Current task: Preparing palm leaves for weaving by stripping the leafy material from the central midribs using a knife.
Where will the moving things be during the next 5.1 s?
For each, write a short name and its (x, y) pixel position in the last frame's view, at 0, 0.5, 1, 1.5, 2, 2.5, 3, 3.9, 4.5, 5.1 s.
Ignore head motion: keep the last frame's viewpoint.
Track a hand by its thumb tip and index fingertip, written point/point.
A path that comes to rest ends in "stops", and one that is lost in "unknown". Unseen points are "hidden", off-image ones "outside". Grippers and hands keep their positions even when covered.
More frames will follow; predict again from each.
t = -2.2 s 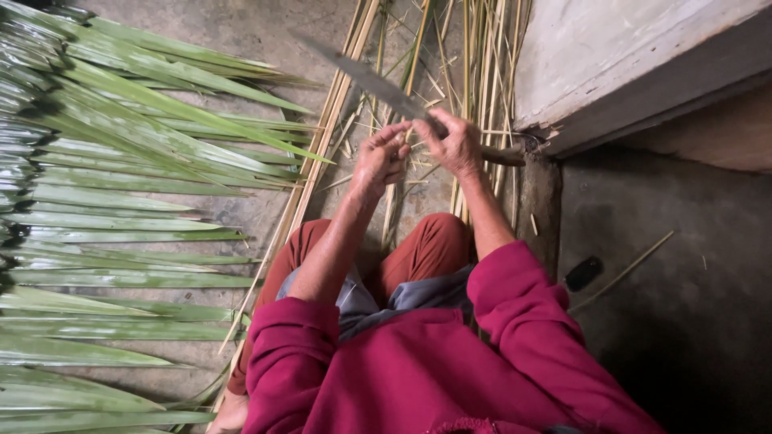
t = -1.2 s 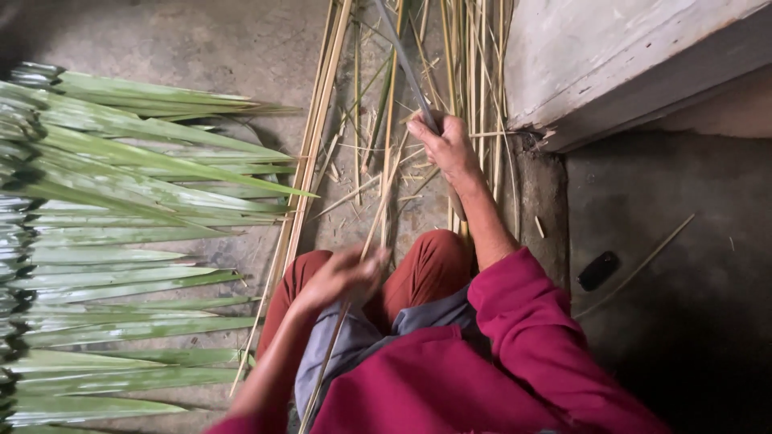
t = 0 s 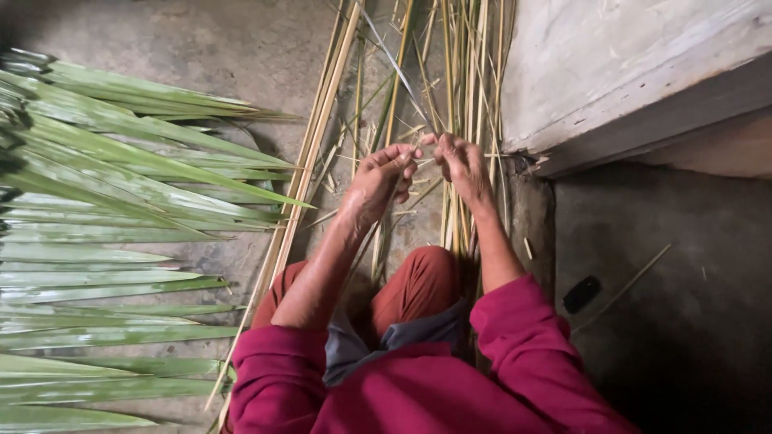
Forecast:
long knife with wooden handle: (421, 111) (395, 125) (396, 127) (397, 130) (398, 126) (398, 126) (399, 127) (398, 125) (414, 111) (396, 124)
thin palm midrib strip: (392, 199) (396, 166) (396, 165) (399, 167) (397, 167) (399, 167) (398, 169) (397, 166) stops
left hand: (408, 151)/(417, 152) (412, 147)/(410, 154) (415, 146)/(412, 157) (411, 148)/(410, 152) (413, 150)/(408, 152) (411, 159)/(408, 153) (426, 165)/(416, 154) (417, 159)/(408, 154) (400, 151)/(405, 147) (404, 151)/(405, 143)
right hand: (442, 133)/(427, 150) (417, 162)/(423, 124) (421, 168)/(425, 131) (420, 167)/(420, 131) (420, 164)/(421, 131) (423, 163)/(422, 131) (417, 164)/(420, 134) (417, 158)/(417, 138) (430, 145)/(432, 117) (419, 163)/(418, 127)

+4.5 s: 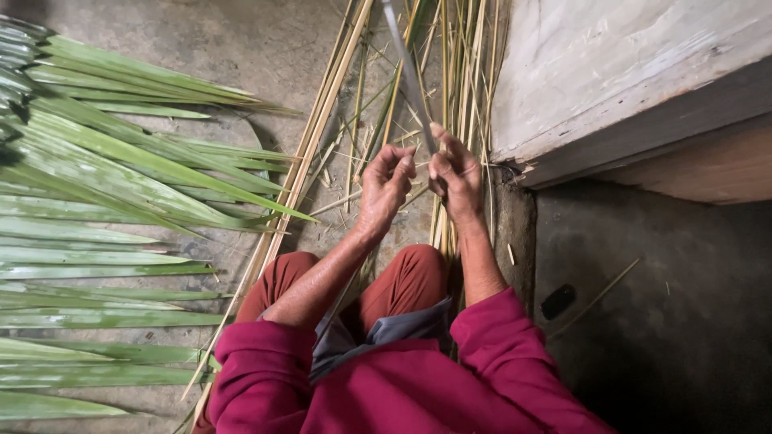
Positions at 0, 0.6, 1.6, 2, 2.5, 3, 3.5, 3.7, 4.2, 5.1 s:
long knife with wooden handle: (423, 118) (404, 130) (411, 126) (411, 126) (409, 126) (409, 123) (410, 121) (409, 121) (410, 116) (444, 110)
thin palm midrib strip: (393, 175) (398, 173) (404, 172) (405, 171) (404, 171) (405, 170) (405, 169) (405, 170) (400, 165) (392, 194)
left hand: (408, 156)/(413, 153) (412, 156)/(413, 149) (429, 163)/(423, 150) (435, 166)/(424, 153) (427, 164)/(419, 154) (425, 161)/(417, 152) (427, 155)/(418, 149) (426, 157)/(419, 152) (415, 147)/(409, 143) (414, 133)/(413, 134)
right hand: (438, 152)/(441, 126) (425, 170)/(425, 135) (429, 166)/(428, 136) (428, 166)/(428, 137) (425, 165)/(426, 140) (425, 161)/(426, 140) (426, 160)/(427, 138) (427, 162)/(428, 143) (426, 147)/(424, 129) (430, 129)/(429, 129)

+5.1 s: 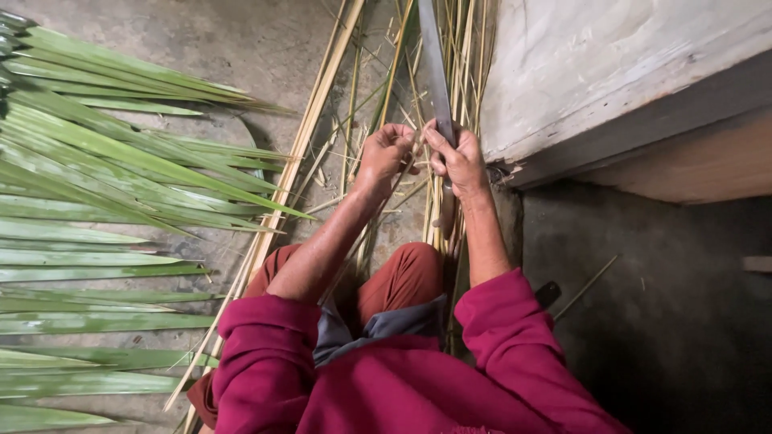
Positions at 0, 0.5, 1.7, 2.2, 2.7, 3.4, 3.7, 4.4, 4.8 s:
long knife with wooden handle: (443, 111) (450, 106) (450, 111) (449, 111) (444, 118) (426, 124) (423, 127) stops
thin palm midrib strip: (391, 193) (387, 201) (390, 195) (401, 200) (427, 151) stops
left hand: (412, 134)/(410, 134) (409, 135)/(432, 151) (412, 143)/(407, 147) (432, 135)/(441, 146) (431, 152)/(437, 151) (426, 158)/(432, 151) (423, 159)/(430, 154) stops
right hand: (429, 129)/(428, 130) (437, 122)/(434, 122) (451, 125)/(448, 130) (448, 130)/(455, 111) (440, 138)/(448, 105) (428, 146)/(429, 114) (426, 149)/(426, 117) stops

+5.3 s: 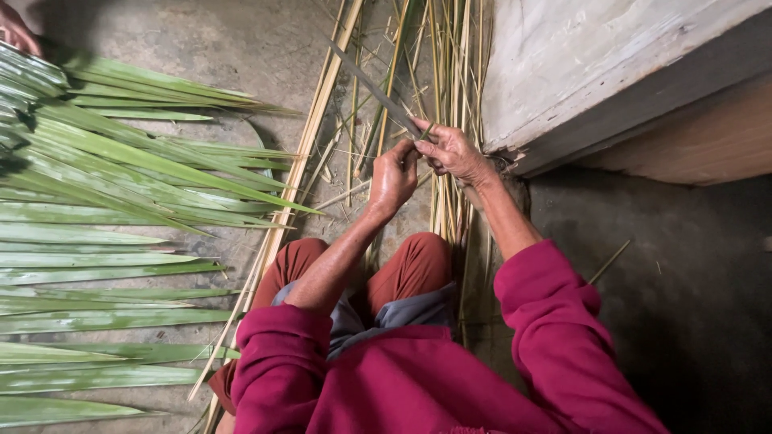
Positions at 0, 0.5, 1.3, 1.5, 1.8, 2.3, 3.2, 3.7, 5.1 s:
long knife with wooden handle: (408, 124) (410, 130) (413, 132) (413, 131) (412, 135) (407, 139) (381, 206) stops
thin palm midrib strip: (416, 147) (417, 150) (413, 151) (414, 151) (418, 152) (407, 153) (404, 145) stops
left hand: (415, 151)/(421, 152) (415, 160)/(419, 157) (413, 155)/(419, 155) (412, 157)/(415, 157) (416, 161)/(422, 161) (406, 160)/(413, 161) (410, 154)/(409, 142) stops
right hand: (419, 142)/(416, 118) (419, 148)/(418, 123) (416, 142)/(412, 124) (415, 143)/(412, 125) (419, 149)/(417, 128) (409, 147)/(407, 130) (395, 174)/(393, 164) (406, 150)/(402, 142) (415, 122)/(415, 122)

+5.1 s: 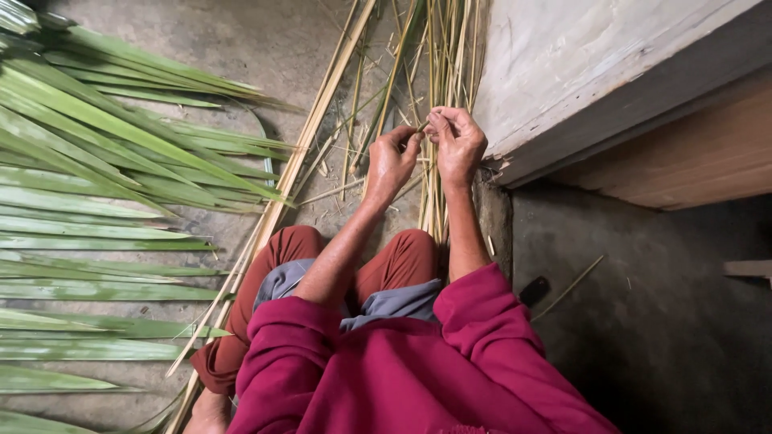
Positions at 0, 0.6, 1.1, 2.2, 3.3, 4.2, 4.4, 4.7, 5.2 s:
thin palm midrib strip: (417, 131) (418, 120) (413, 121) (417, 108) (418, 110) (416, 111) (418, 114) stops
left hand: (418, 138)/(422, 136) (415, 130)/(417, 131) (409, 131)/(411, 131) (409, 107)/(413, 116) (414, 108)/(414, 114) (411, 105)/(406, 114) (405, 97)/(417, 111) (404, 103)/(413, 109) (397, 95)/(418, 113)
right hand: (434, 112)/(434, 111) (438, 94)/(438, 94) (431, 108)/(430, 108) (431, 97)/(440, 97) (428, 96)/(435, 96) (426, 100)/(433, 99) (431, 94)/(437, 93) (423, 98)/(434, 85) (434, 113)/(441, 87)

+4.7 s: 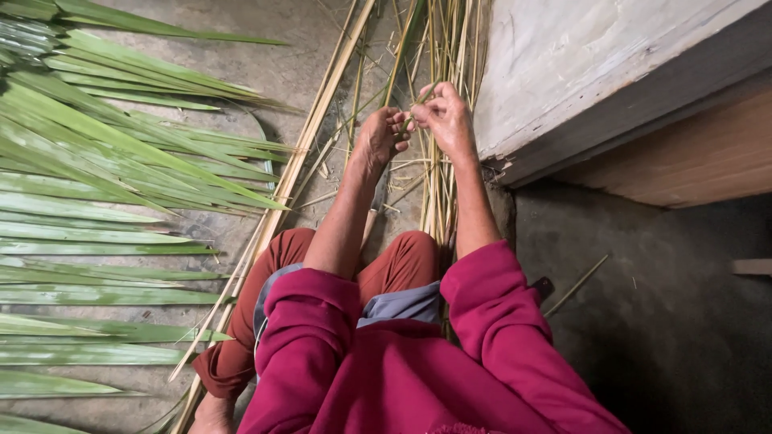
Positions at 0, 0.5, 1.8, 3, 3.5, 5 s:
left hand: (396, 109)/(405, 114) (389, 101)/(410, 118) (419, 120)/(423, 123) (411, 108)/(416, 112) (410, 108)/(416, 110) (405, 105)/(413, 111)
right hand: (414, 103)/(425, 91) (425, 118)/(432, 92) (437, 90)/(441, 89) (435, 97)/(441, 90) (434, 97)/(441, 92) (419, 119)/(422, 115)

